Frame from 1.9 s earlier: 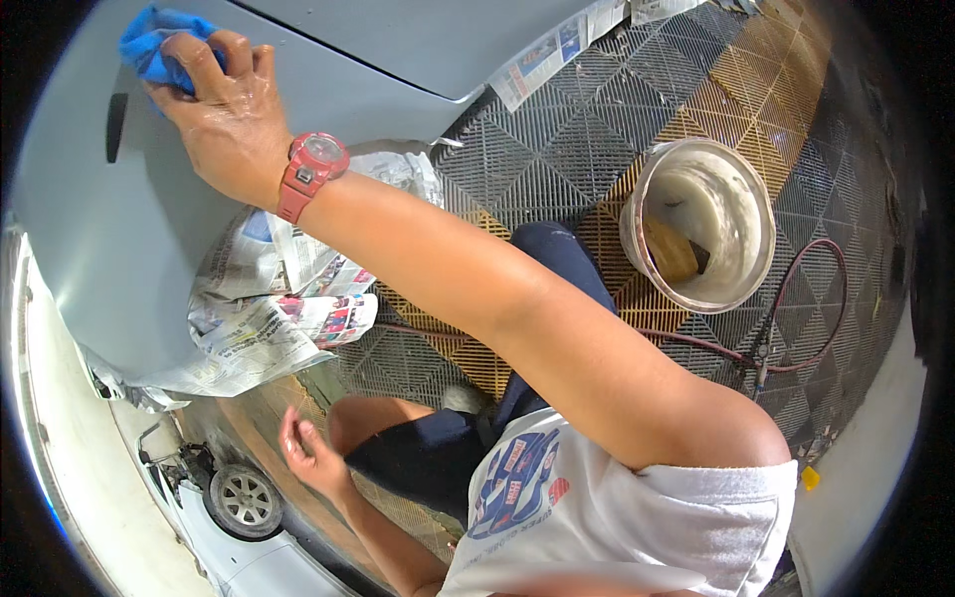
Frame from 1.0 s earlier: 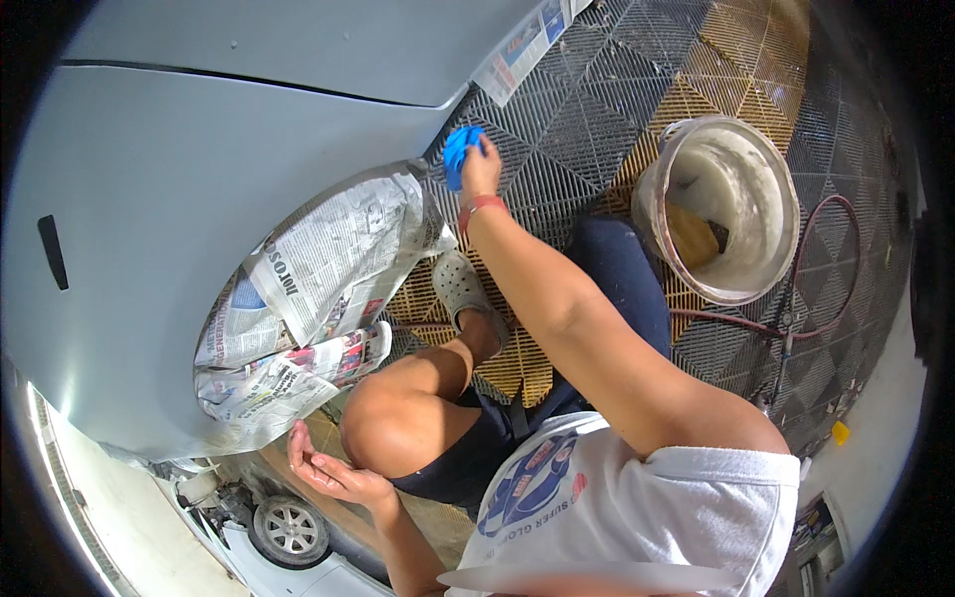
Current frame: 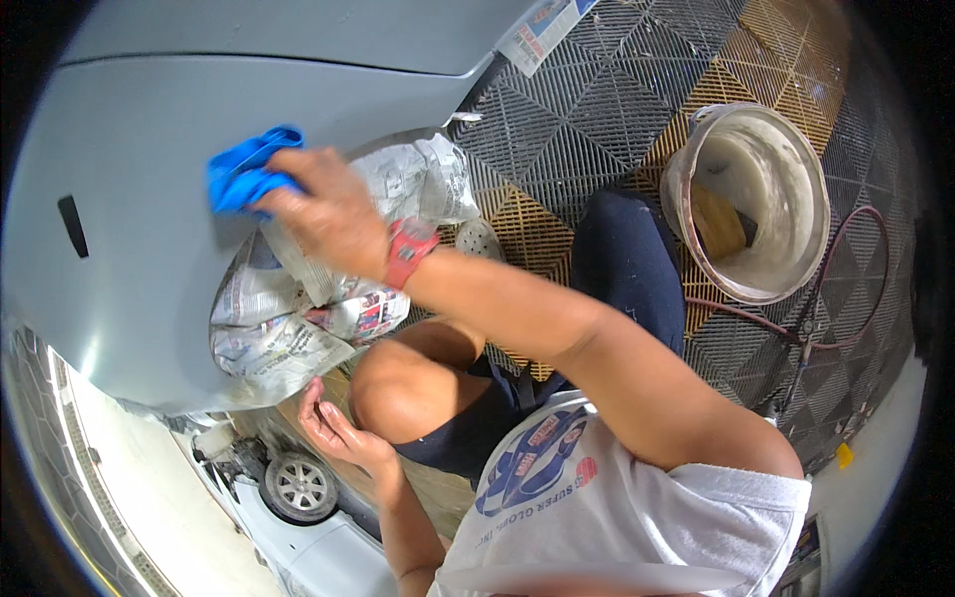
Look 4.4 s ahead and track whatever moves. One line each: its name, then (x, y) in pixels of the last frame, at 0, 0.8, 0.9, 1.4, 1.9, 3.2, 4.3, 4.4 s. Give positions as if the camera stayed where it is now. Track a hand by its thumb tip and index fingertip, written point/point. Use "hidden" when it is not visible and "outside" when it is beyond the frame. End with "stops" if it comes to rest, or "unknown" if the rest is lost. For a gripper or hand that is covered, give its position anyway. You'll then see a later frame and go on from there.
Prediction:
blue cloth: (249, 170) (512, 142) (458, 193) (289, 285) (205, 242) (421, 305) (467, 286) (465, 285)
left hand: (321, 405)/(315, 387) (327, 321)/(334, 274) (364, 270)/(366, 229) (313, 280)/(263, 260) (255, 220)/(221, 206) (439, 321)/(422, 286) (473, 304)/(460, 275) (472, 303)/(458, 275)
right hand: (281, 210)/(259, 199) (513, 93)/(501, 102) (453, 130)/(439, 153) (710, 146)/(696, 128) (723, 249)/(724, 237) (715, 236)/(719, 239) (770, 199)/(791, 209) (768, 200)/(789, 210)

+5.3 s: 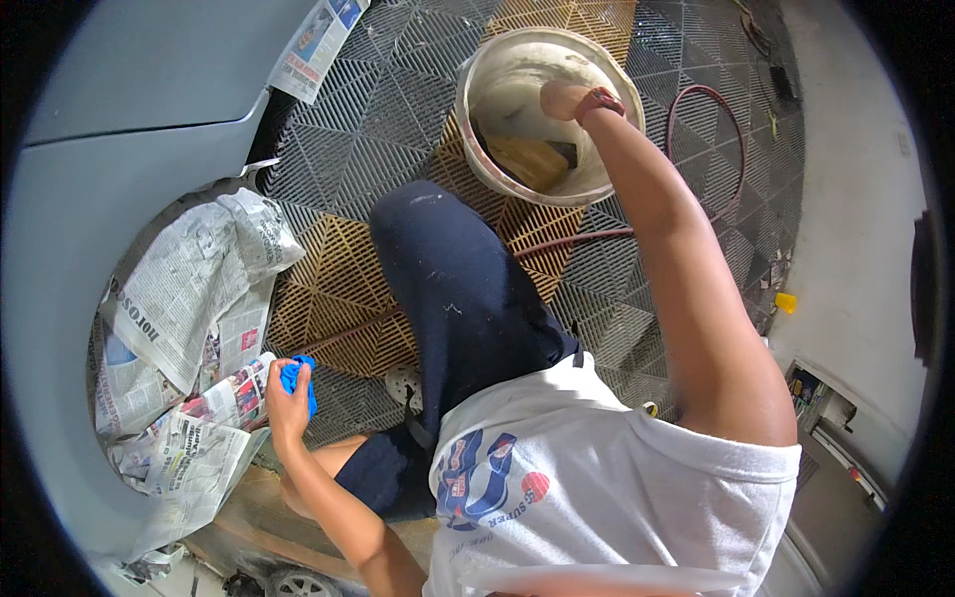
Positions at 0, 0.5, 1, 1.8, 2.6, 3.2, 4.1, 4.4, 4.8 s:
blue cloth: (300, 381) (333, 403) (340, 395) (354, 398) (350, 398) (336, 393) (315, 380) (321, 399) (328, 386)
pale sanding block: hidden hidden hidden hidden (514, 84) (526, 86) (543, 89) (518, 89) (464, 93)
left hand: (305, 364)/(291, 366) (331, 384)/(322, 387) (340, 376)/(328, 377) (356, 385)/(345, 385) (355, 382)/(343, 381) (331, 378)/(325, 380) (292, 364)/(300, 372) (296, 384)/(304, 388) (311, 365)/(313, 378)
right hand: (547, 111)/(551, 105) (515, 133)/(524, 125) (527, 114)/(532, 98) (506, 131)/(514, 104) (541, 59)/(538, 51) (524, 100)/(526, 97) (531, 107)/(525, 104) (513, 113)/(510, 104) (532, 89)/(517, 81)

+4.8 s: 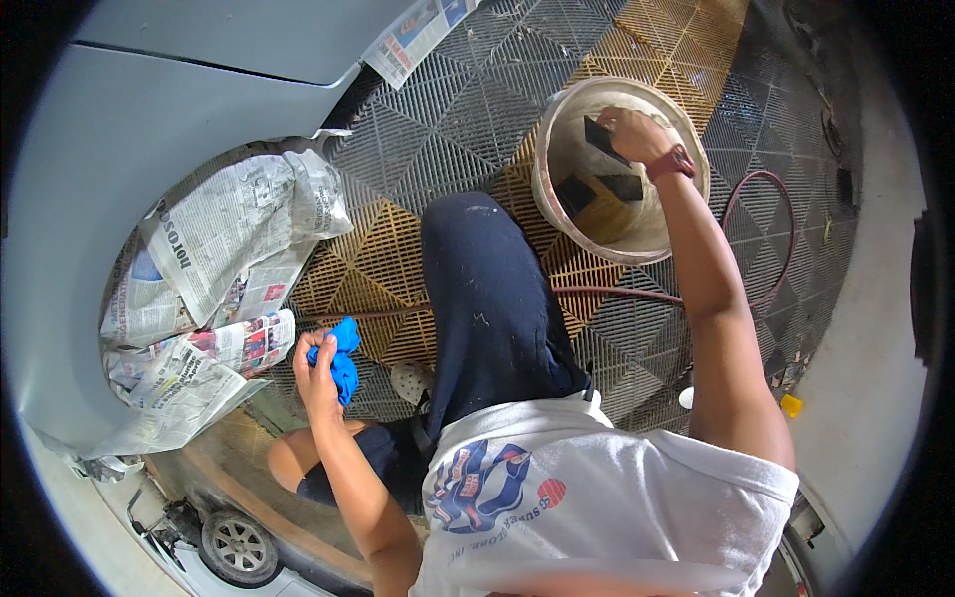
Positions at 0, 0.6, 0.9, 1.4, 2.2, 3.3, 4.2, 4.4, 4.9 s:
blue cloth: (340, 360) (346, 253) (310, 291) (333, 291) (324, 268) (339, 282) (333, 280) (331, 288) (322, 309)
pale sanding block: (549, 124) (433, 117) (360, 188) (353, 227) (368, 178) (339, 221) (299, 228) (317, 252) (327, 266)
dark sandpaper sheet: (603, 140) (393, 155) (340, 231) (332, 238) (334, 233) (327, 236) (314, 239) (325, 255) (331, 267)
left hand: (330, 336)/(328, 348) (353, 214)/(339, 194) (310, 254)/(312, 258) (312, 253)/(330, 247) (312, 255)/(305, 257) (315, 248)/(327, 242) (318, 246)/(319, 222) (312, 253)/(321, 243) (310, 269)/(311, 251)
right hand: (613, 135)/(601, 123) (424, 141)/(393, 122) (350, 209)/(336, 193) (348, 223)/(335, 217) (349, 143)/(351, 125) (330, 217)/(336, 193) (321, 242)/(312, 220) (316, 259)/(319, 247) (315, 245)/(309, 246)

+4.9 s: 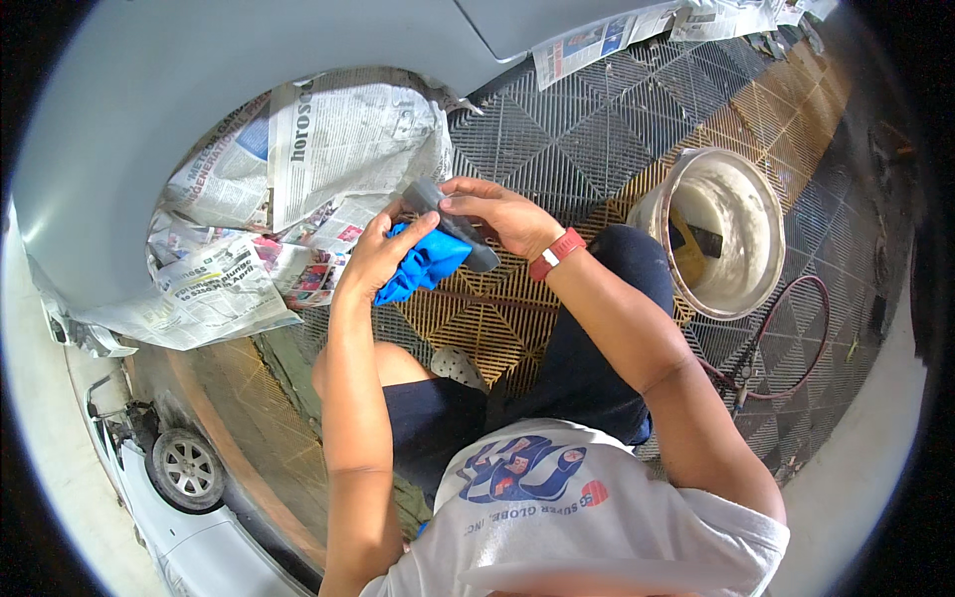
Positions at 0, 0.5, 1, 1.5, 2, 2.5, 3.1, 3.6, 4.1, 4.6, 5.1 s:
blue cloth: (422, 261) (476, 283) (468, 269) (470, 270) (479, 268) (478, 265) (474, 262) (483, 259) (473, 259) (481, 269) (487, 272)
pale sanding block: (445, 221) (508, 110) (457, 38) (451, 4) (463, 25) outside (422, 10) (407, 13) (377, 9) outside (484, 30)
dark sandpaper sheet: (449, 224) (514, 112) (461, 37) (456, 3) (466, 22) outside (427, 5) (412, 8) (383, 4) outside (486, 26)
left hand: (435, 216)/(427, 203) (508, 275)/(469, 218) (531, 290)/(522, 256) (524, 266)/(528, 246) (535, 276)/(531, 248) (541, 279)/(530, 243) (534, 281)/(522, 248) (543, 277)/(532, 243) (530, 274)/(520, 241) (524, 268)/(524, 257) (534, 274)/(537, 267)
right hand: (446, 196)/(431, 197) (493, 131)/(514, 101) (445, 66)/(457, 31) (445, 41)/(440, 6) (454, 45)/(443, 16) (421, 31)/outside (419, 43)/(403, 14) (416, 45)/(392, 18) (390, 32)/(365, 9) (456, 2)/outside (464, 42)/(464, 7)

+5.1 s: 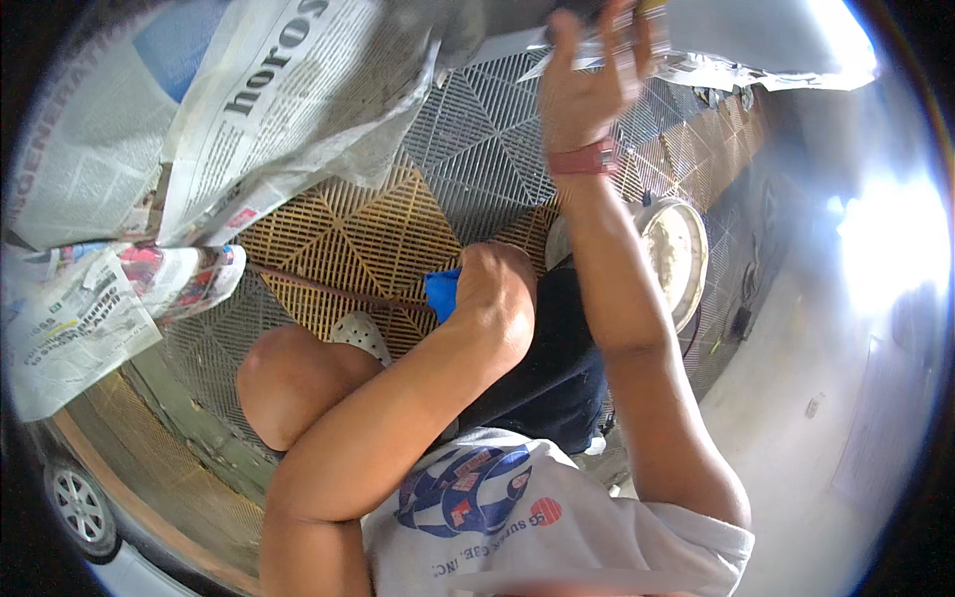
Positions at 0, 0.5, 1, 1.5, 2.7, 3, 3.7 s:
blue cloth: (442, 293) (432, 284) (428, 281) (435, 280) (429, 269) (424, 269) (427, 279)
pale sanding block: (597, 30) (573, 14) outside outside outside outside outside
dark sandpaper sheet: (603, 28) (580, 13) outside outside outside outside outside
left hand: (504, 303)/(503, 292) (497, 305)/(494, 271) (499, 307)/(488, 266) stops
right hand: (549, 22)/outside (533, 35)/(566, 4) outside outside outside outside (543, 2)/outside

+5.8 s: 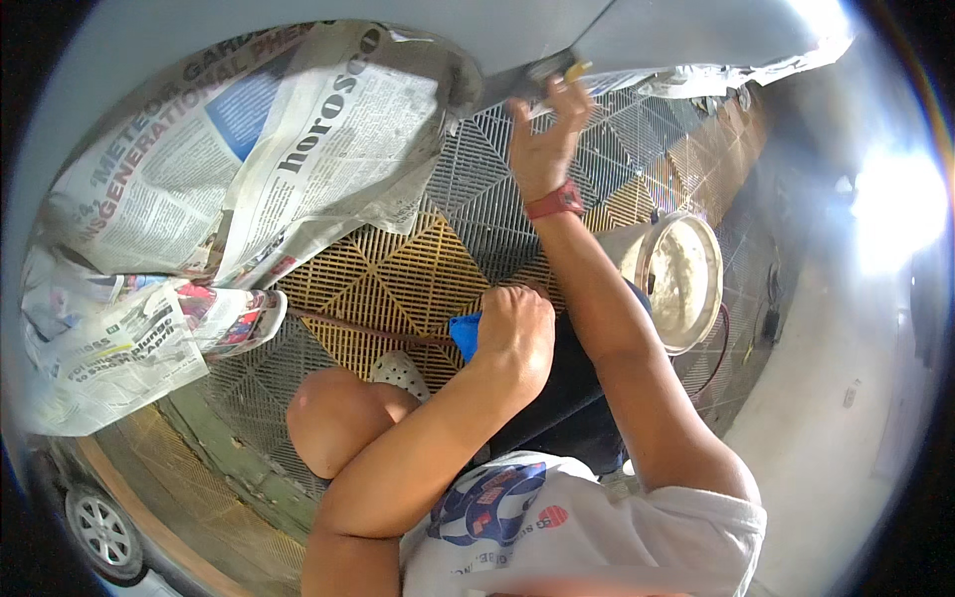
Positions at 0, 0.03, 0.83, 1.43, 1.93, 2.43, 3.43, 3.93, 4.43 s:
blue cloth: (466, 334) (462, 335) (448, 319) (444, 318) (450, 320) (443, 322) (438, 323) (437, 322) (443, 312)
pale sanding block: (543, 79) (532, 91) (527, 77) outside outside (553, 24) (520, 75) (527, 12) (526, 64)
dark sandpaper sheet: (549, 76) (538, 90) (532, 75) outside outside (559, 22) (527, 73) (537, 11) (532, 62)
left hand: (522, 325)/(521, 314) (519, 328)/(519, 320) (508, 325)/(505, 311) (516, 334)/(506, 293) (518, 331)/(507, 287) (508, 325)/(503, 301) (502, 321)/(498, 318) (503, 320)/(500, 307) (507, 324)/(503, 295)
right hand: (513, 89)/(549, 63) (504, 101)/(537, 76) (502, 89)/(527, 62) (507, 25)/outside (506, 22)/outside (516, 48)/(566, 15) (501, 88)/(533, 63) (504, 58)/(533, 24) (508, 76)/(525, 46)

